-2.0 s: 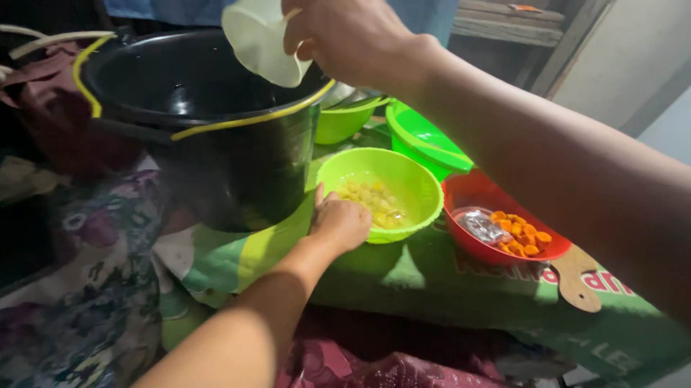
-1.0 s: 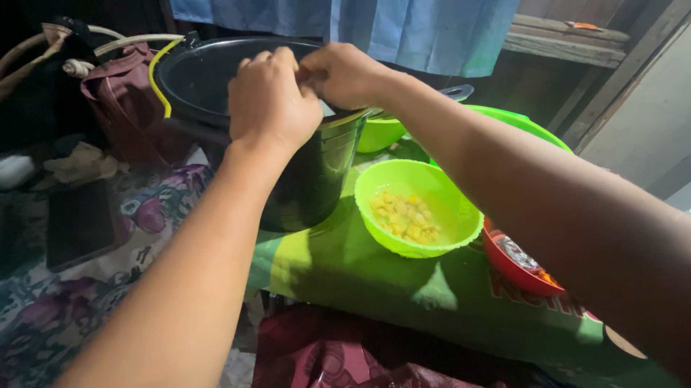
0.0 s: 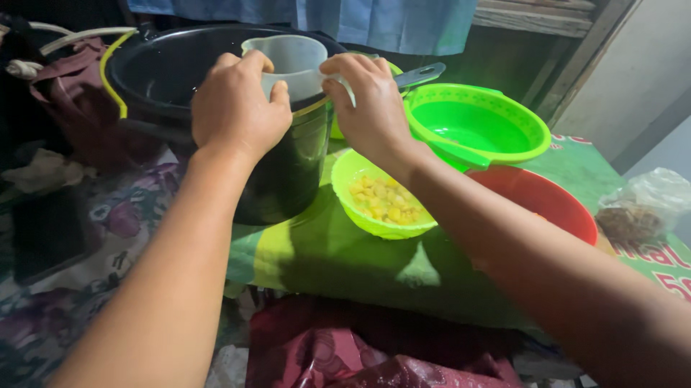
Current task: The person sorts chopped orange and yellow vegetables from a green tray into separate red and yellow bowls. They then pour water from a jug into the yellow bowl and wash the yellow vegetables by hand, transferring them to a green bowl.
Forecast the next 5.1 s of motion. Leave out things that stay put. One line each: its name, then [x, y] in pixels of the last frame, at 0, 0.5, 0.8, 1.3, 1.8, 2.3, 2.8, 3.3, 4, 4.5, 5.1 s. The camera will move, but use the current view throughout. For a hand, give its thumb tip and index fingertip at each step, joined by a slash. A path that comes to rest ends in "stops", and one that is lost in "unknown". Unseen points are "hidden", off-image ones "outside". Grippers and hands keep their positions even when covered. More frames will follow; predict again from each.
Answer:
handful of chopped yellow vegetables: [384, 200] [401, 201] [392, 192] [395, 191] [394, 211] [397, 182] [394, 218] [396, 192] [395, 183] [394, 213] [400, 212]
left hand: [282, 86]/[267, 70] [388, 207]/[384, 182] [377, 216]/[380, 195] [388, 199]/[380, 181] [379, 221]/[379, 204] [390, 199]/[383, 171] [382, 219]/[379, 204] [390, 205]/[382, 178] [391, 194]/[380, 174] [381, 223]/[382, 210] [385, 212]/[381, 176]
right hand: [332, 86]/[331, 73] [398, 229]/[397, 197] [385, 229]/[383, 190] [395, 199]/[393, 183] [389, 229]/[389, 197] [389, 205]/[384, 169] [387, 229]/[383, 221] [389, 203]/[384, 173] [388, 191]/[387, 175] [391, 229]/[386, 210] [388, 211]/[386, 166]

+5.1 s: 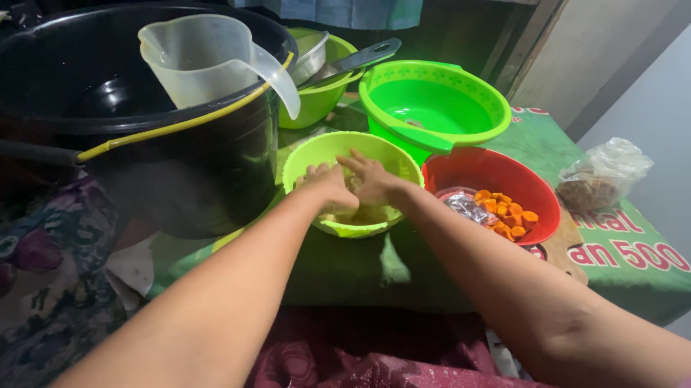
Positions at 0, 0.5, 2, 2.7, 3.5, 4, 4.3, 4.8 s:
handful of chopped yellow vegetables: [356, 205] [354, 205] [348, 201] [348, 195] [345, 190] [349, 200] [353, 204] [346, 185]
left hand: [342, 205]/[334, 166] [340, 196]/[336, 175] [333, 208]/[327, 163] [343, 188]/[338, 180] [343, 191]/[340, 193] [331, 216]/[332, 204] [339, 211]/[337, 201] [334, 205]/[332, 188]
right hand: [346, 203]/[339, 154] [350, 200]/[350, 194] [353, 221]/[333, 167] [359, 171]/[349, 148] [347, 184]/[345, 170] [355, 228]/[339, 192] [348, 217]/[354, 203] [353, 213]/[336, 153]

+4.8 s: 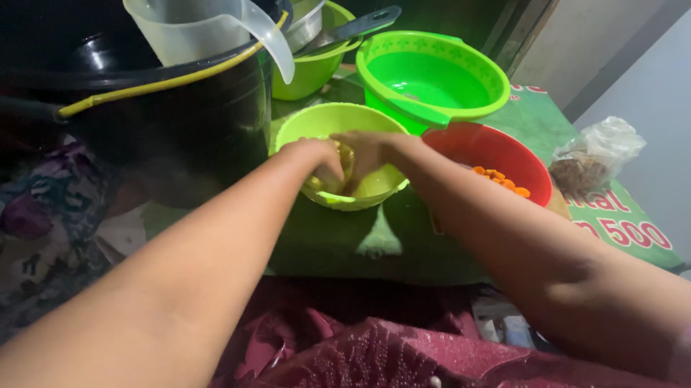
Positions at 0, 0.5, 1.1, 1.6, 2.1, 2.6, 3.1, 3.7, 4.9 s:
handful of chopped yellow vegetables: [343, 164] [339, 182] [345, 190] [339, 168] [343, 193] [341, 173] [345, 174] [348, 186] [344, 187]
left hand: [330, 184]/[328, 166] [339, 188]/[329, 160] [328, 194]/[331, 168] [347, 169]/[337, 161] [328, 196]/[330, 177] [339, 170]/[329, 158] [330, 190]/[330, 173] [325, 182]/[322, 130] [341, 168]/[323, 126]
right hand: [349, 193]/[334, 130] [355, 193]/[345, 185] [343, 204]/[333, 166] [359, 171]/[339, 151] [339, 201]/[336, 184] [347, 164]/[336, 129] [338, 188]/[338, 164] [349, 180]/[338, 133] [348, 165]/[352, 132]

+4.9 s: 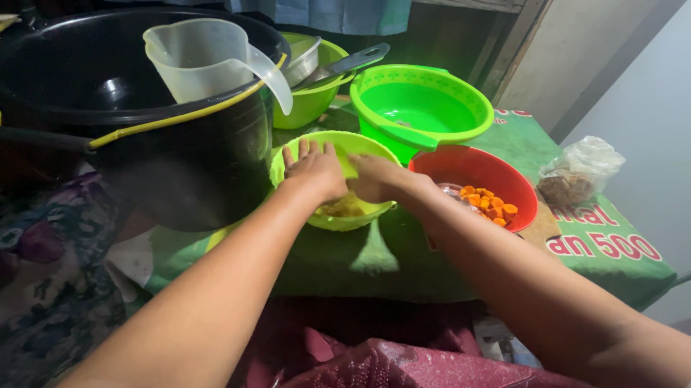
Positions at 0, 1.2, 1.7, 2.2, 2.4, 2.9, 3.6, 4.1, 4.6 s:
yellow-green scalloped bowl: [338, 180] [344, 192] stops
handful of chopped yellow vegetables: [343, 205] [342, 215] [355, 215] [348, 220] [351, 204] [351, 208] [354, 204] [352, 214] [355, 196]
left hand: [340, 186]/[323, 148] [335, 213]/[315, 182] [326, 227]/[325, 221] [328, 229]/[332, 215] [338, 217]/[333, 204] [334, 226]/[334, 201] [341, 208]/[332, 185] [333, 231]/[339, 218] [346, 209]/[345, 189]
right hand: [347, 184]/[350, 153] [336, 235]/[343, 216] [357, 237]/[347, 185] [342, 236]/[343, 201] [350, 215]/[346, 202] [355, 240]/[345, 183] [355, 215]/[343, 197] [352, 244]/[340, 195] [358, 222]/[351, 204]

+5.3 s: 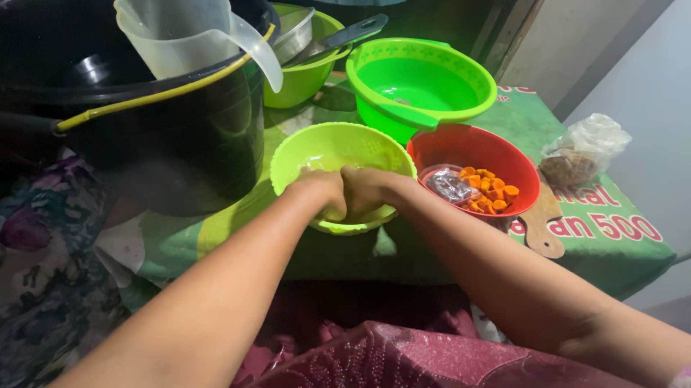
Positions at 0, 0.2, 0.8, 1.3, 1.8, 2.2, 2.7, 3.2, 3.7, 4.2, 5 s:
handful of chopped yellow vegetables: [348, 205] [348, 198] [345, 185] [344, 190] [343, 178] [342, 198] [335, 179] [343, 170] [352, 161] [367, 157] [369, 159]
left hand: [329, 212]/[335, 197] [332, 206]/[334, 192] [328, 207]/[327, 189] [337, 194]/[337, 186] [329, 198]/[325, 162] [329, 208]/[327, 177] [341, 159]/[342, 161] [336, 129]/[343, 137] [388, 129]/[353, 129] [375, 133]/[353, 130] [373, 117]/[357, 131]
right hand: [348, 222]/[342, 189] [349, 217]/[341, 188] [354, 221]/[337, 161] [346, 207]/[335, 185] [344, 211]/[336, 152] [340, 214]/[332, 173] [338, 171]/[327, 166] [349, 138]/[336, 154] [358, 130]/[341, 135] [365, 123]/[352, 125] [359, 119]/[354, 125]

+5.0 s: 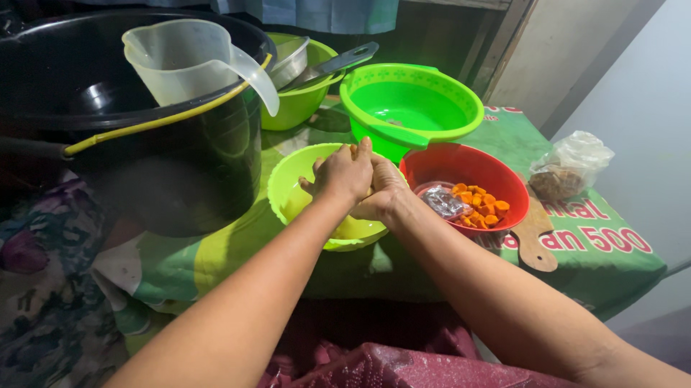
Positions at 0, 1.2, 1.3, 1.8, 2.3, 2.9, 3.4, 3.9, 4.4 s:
handful of chopped yellow vegetables: [365, 181] [375, 181] [376, 177] [377, 164] [400, 91] [402, 128] stops
small batch of chopped yellow vegetables: hidden [334, 232] [334, 232] [334, 232] [334, 232] [334, 232] [334, 232] [353, 227] [360, 215]
left hand: [367, 141]/[353, 154] [369, 130]/[366, 150] [369, 128]/[366, 147] [362, 119]/[359, 132] [374, 77]/[372, 86] [386, 99]/[381, 106] [358, 172]/[351, 172] [349, 251]/[338, 203] [358, 217]/[347, 205]
right hand: [355, 143]/[350, 149] [362, 143]/[349, 153] [363, 140]/[351, 151] [363, 133]/[359, 140] [395, 72]/[393, 82] [400, 144]/[398, 140] [372, 164]/[369, 160] [358, 246]/[348, 205] [361, 211]/[362, 210]

